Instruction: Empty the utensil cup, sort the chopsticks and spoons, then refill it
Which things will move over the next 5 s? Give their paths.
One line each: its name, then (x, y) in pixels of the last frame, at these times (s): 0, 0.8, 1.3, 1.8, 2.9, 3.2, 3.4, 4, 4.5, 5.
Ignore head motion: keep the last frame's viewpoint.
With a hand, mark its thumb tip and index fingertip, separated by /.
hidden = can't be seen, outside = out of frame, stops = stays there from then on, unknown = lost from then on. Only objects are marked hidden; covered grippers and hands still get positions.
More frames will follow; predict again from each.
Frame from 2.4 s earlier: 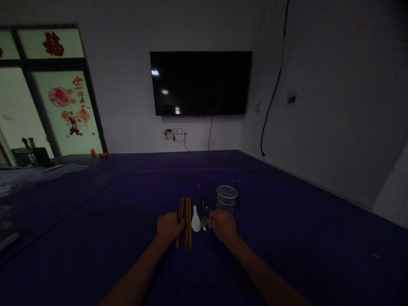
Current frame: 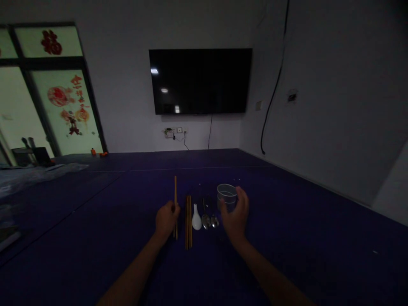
gray utensil cup: (226, 198) (221, 194) (203, 202) (203, 202) (219, 193) (223, 195) (226, 196) stops
pair of wooden chopsticks: (176, 207) (178, 196) (164, 200) (177, 208) (203, 185) (210, 184) (214, 184) (214, 182) (219, 181) (224, 181)
left hand: (177, 205)/(176, 212) (177, 202)/(178, 205) (176, 202)/(177, 202) (190, 207)/(191, 205) (189, 210)/(185, 198) (184, 208)/(184, 206) (184, 209)/(186, 209) stops
right hand: (225, 201)/(235, 189) (219, 202)/(229, 187) (210, 212)/(209, 193) (209, 212)/(209, 193) (214, 202)/(227, 188) unknown

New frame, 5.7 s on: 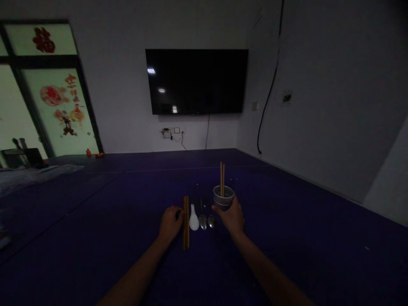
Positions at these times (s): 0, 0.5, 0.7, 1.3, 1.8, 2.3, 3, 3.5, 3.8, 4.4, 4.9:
pair of wooden chopsticks: (184, 223) (184, 223) (184, 223) (184, 223) (184, 223) (184, 223) (183, 222) (180, 222) (180, 222) (179, 221) (177, 217)
left hand: (182, 211)/(184, 212) (182, 212)/(184, 212) (182, 213)/(183, 213) (183, 214)/(181, 220) (184, 217)/(180, 225) (185, 219)/(182, 226) (185, 219)/(180, 227) (183, 220)/(177, 225) (183, 221)/(178, 224) (181, 222)/(178, 225) (178, 220)/(176, 224)
right hand: (214, 205)/(232, 193) (215, 206)/(229, 194) (215, 205)/(229, 195) (214, 201)/(237, 189) (205, 224)/(196, 227) stops

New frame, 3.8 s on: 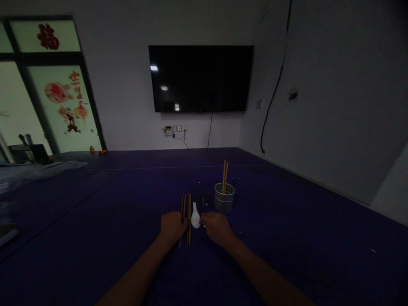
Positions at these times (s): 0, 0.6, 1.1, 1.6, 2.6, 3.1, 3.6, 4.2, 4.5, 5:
pair of wooden chopsticks: (182, 219) (181, 219) (180, 215) (180, 204) (238, 157) (239, 166) (234, 172) (232, 175) stops
left hand: (185, 218)/(180, 222) (183, 220)/(180, 223) (180, 218)/(178, 222) (178, 213)/(177, 216) (183, 202)/(185, 207) (190, 211)/(192, 215) stops
right hand: (208, 223)/(199, 225) (208, 224)/(199, 226) (208, 224)/(198, 226) (208, 217)/(198, 216) (234, 154)/(231, 164) (235, 164)/(235, 169) (229, 174)/(231, 178) (228, 182)/(228, 184) stops

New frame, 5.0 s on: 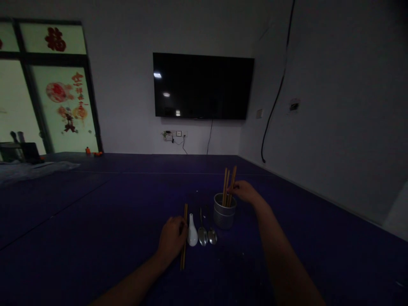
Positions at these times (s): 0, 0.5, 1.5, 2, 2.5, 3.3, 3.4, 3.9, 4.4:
pair of wooden chopsticks: (232, 186) (231, 187) (227, 189) (236, 177) stops
pair of wooden chopsticks: (184, 236) (184, 236) (184, 236) (184, 236) (181, 236) (179, 229) (179, 226) (192, 207) (211, 193)
left hand: (184, 225)/(187, 229) (181, 224)/(183, 228) (184, 227)/(182, 235) (183, 232)/(181, 238) (183, 231)/(178, 237) (181, 231)/(178, 235) (180, 229)/(177, 233) (188, 218)/(187, 221) (189, 225)/(190, 231)
right hand: (227, 191)/(228, 193) (227, 191)/(229, 195) (227, 167)/(231, 181) (204, 185)/(209, 196) (205, 187)/(211, 198) (205, 189)/(208, 198) (205, 189)/(208, 197) (194, 192)/(204, 205) (209, 172)/(210, 181)

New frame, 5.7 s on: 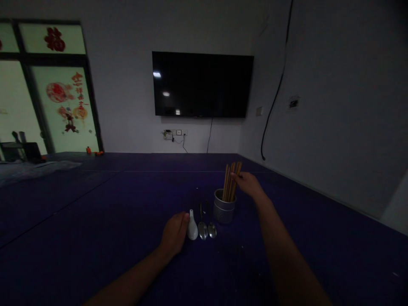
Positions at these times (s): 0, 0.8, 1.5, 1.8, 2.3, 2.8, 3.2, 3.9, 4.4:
white soup spoon: (193, 228) (193, 228) (193, 228) (193, 228) (193, 228) (193, 225) (193, 225) (190, 219) (192, 205)
left hand: (188, 215)/(190, 228) (189, 216)/(189, 229) (189, 216)/(190, 229) (190, 216)/(190, 229) (191, 217)/(189, 226) (198, 231)/(195, 219) (197, 233)/(199, 221) (194, 228)/(196, 215) (193, 226)/(201, 216)
right hand: (231, 174)/(233, 182) (230, 178)/(234, 182) (227, 181)/(233, 189) (225, 184)/(230, 191) (231, 180)/(238, 190) (207, 184)/(211, 193) (198, 199)/(199, 205) (195, 205)/(195, 210) (190, 197)/(190, 201)

